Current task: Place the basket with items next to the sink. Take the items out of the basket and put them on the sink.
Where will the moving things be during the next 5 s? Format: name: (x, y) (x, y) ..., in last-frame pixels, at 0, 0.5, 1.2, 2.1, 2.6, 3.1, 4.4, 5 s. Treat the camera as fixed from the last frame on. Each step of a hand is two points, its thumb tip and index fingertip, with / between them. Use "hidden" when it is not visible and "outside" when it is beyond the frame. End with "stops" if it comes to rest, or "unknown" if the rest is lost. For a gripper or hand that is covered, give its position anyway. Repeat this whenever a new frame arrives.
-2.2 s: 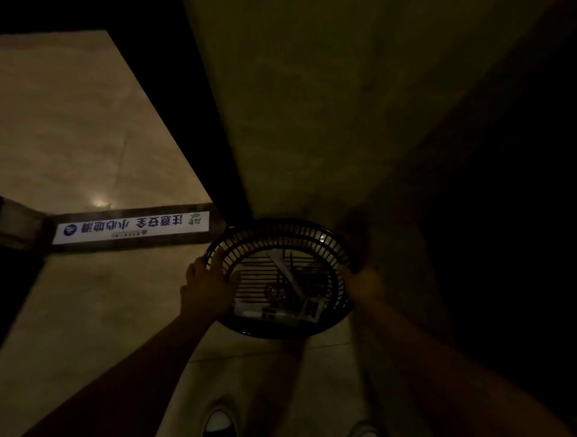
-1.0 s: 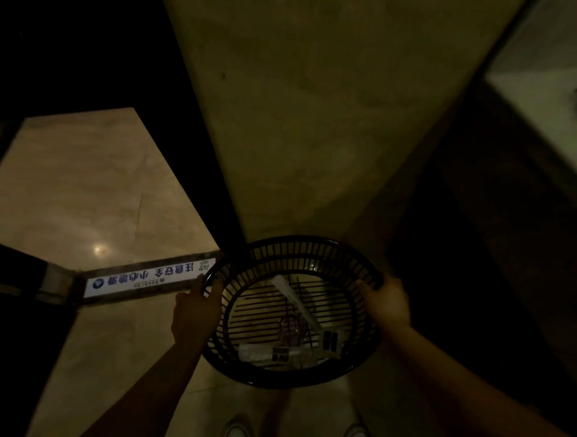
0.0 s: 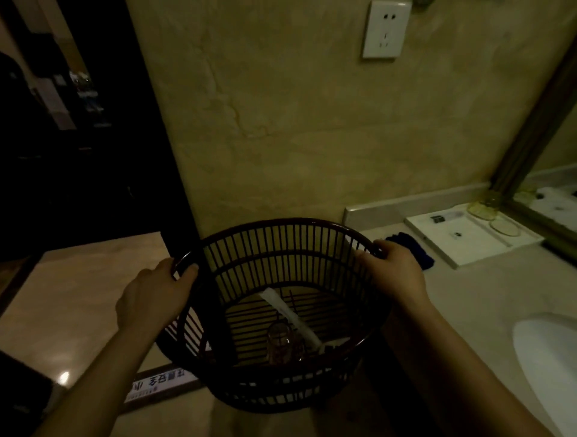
dark red plastic basket: (275, 314) (357, 270) (409, 232) (406, 223) (403, 225) (404, 224) (395, 220) (394, 219)
purple glass cup: (282, 341) (282, 341) (282, 341) (282, 341) (389, 257) (417, 221) (515, 209) (512, 216)
left hand: (194, 263)/(177, 256) (264, 202)/(241, 208) (342, 178)/(318, 181) (375, 186)/(355, 161) (388, 191)/(384, 158) (402, 192)/(401, 156) (403, 189)/(399, 161) (402, 190)/(398, 161)
right hand: (358, 248)/(360, 254) (453, 197)/(450, 199) (498, 178)/(498, 179) (456, 205)/(456, 187) (403, 265)/(373, 253) (419, 230)/(394, 215) (505, 212)/(510, 202) (510, 212)/(516, 208)

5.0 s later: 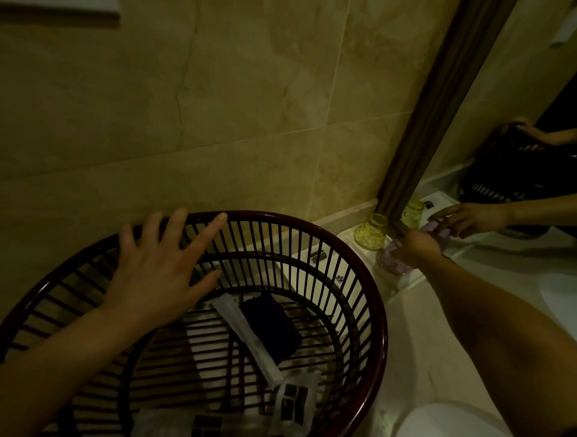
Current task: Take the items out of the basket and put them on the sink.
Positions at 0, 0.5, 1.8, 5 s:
dark red plastic basket: (198, 333) (195, 337) (208, 352) (194, 351)
narrow white toiletry packet: (247, 339) (247, 339) (242, 331) (298, 276)
small square white sachet: (296, 403) (296, 403) (296, 403) (265, 262)
left hand: (218, 268)/(214, 213) (217, 268)/(214, 213) (209, 262)/(212, 209) (199, 253)/(213, 209)
right hand: (394, 246)/(401, 238) (388, 251)/(399, 236) (276, 366)/(258, 333) (281, 251)/(288, 242)

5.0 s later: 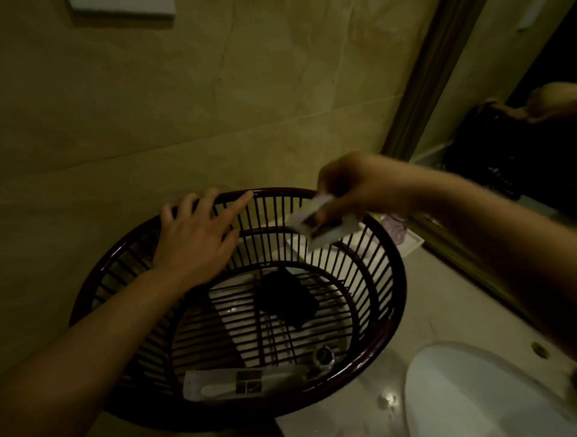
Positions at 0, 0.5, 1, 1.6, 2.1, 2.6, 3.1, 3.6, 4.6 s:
dark red plastic basket: (242, 308) (241, 307) (242, 307) (251, 303) (255, 302) (250, 305) (243, 309) (249, 309) (250, 307)
small square white sachet: (311, 218) (326, 239) (334, 250) (334, 250) (334, 250) (334, 250) hidden hidden hidden
long white comb packet: (245, 383) (245, 383) (245, 383) (245, 383) (272, 309) (302, 227) (352, 232) (335, 238) (337, 244)
right hand: (317, 213)/(321, 206) (358, 230)/(360, 231) (356, 213)/(359, 213) (258, 270)/(266, 262) unknown

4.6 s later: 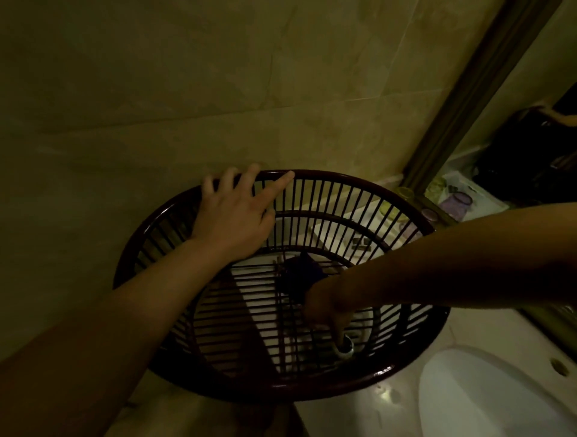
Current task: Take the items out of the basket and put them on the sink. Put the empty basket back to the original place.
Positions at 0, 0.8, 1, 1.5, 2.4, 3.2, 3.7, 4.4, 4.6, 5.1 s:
dark red plastic basket: (281, 288) (283, 285) (287, 287) (287, 286) (296, 280) (291, 289) (287, 297) outside outside outside
small round black-and-white soap: hidden (316, 303) (318, 263) (419, 191) (410, 248) hidden hidden hidden (407, 258) (407, 258)
left hand: (274, 205)/(288, 166) (274, 205)/(289, 165) (271, 207)/(287, 166) (272, 209)/(288, 168) (271, 211)/(286, 170) (271, 208)/(291, 167) (217, 231)/(222, 178) outside outside outside

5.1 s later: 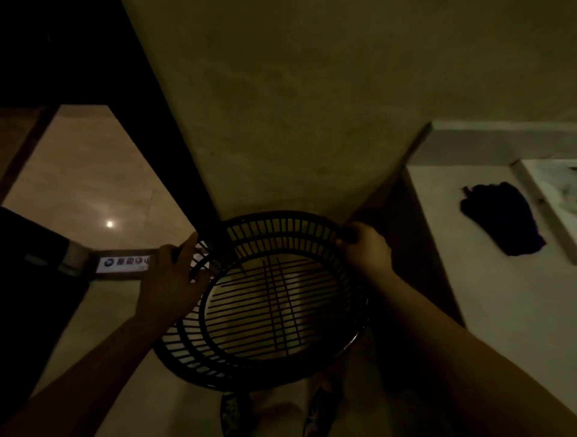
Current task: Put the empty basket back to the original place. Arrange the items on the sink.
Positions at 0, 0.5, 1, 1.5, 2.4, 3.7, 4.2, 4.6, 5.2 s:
dark red plastic basket: (263, 301) (252, 318) (252, 319) (254, 318) (246, 343) hidden hidden hidden hidden
left hand: (213, 267)/(193, 237) (222, 302)/(212, 274) (229, 303)/(222, 281) (236, 302)/(226, 281) (282, 246)/(273, 196) (517, 221)/(530, 182) (513, 224)/(520, 196) (510, 226)/(519, 195) (501, 233)/(513, 202)
right hand: (336, 239)/(341, 230) (300, 283)/(304, 277) (293, 292)/(296, 286) (288, 294)/(293, 286) (335, 238)/(353, 213) outside outside outside outside

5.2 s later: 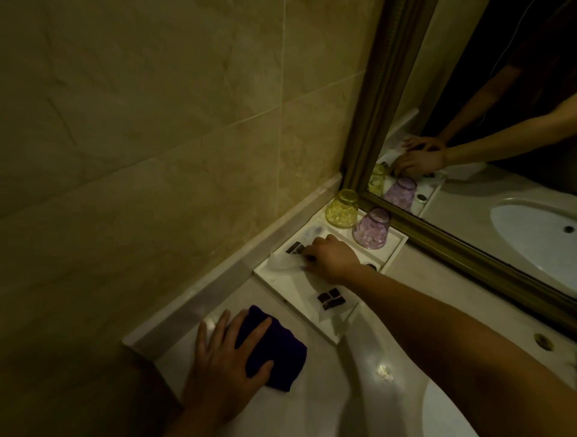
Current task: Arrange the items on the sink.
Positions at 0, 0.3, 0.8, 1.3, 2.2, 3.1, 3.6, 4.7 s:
long white comb packet: (307, 259) (300, 273) (305, 257) (307, 256) (305, 256) (305, 254) (305, 255) (330, 284)
right hand: (304, 266)/(304, 256) (315, 271)/(307, 267) (311, 265)/(309, 264) (322, 269)/(319, 263) (309, 254)/(307, 250) (311, 257)/(299, 245) (313, 251)/(314, 247) (331, 255)/(336, 247)

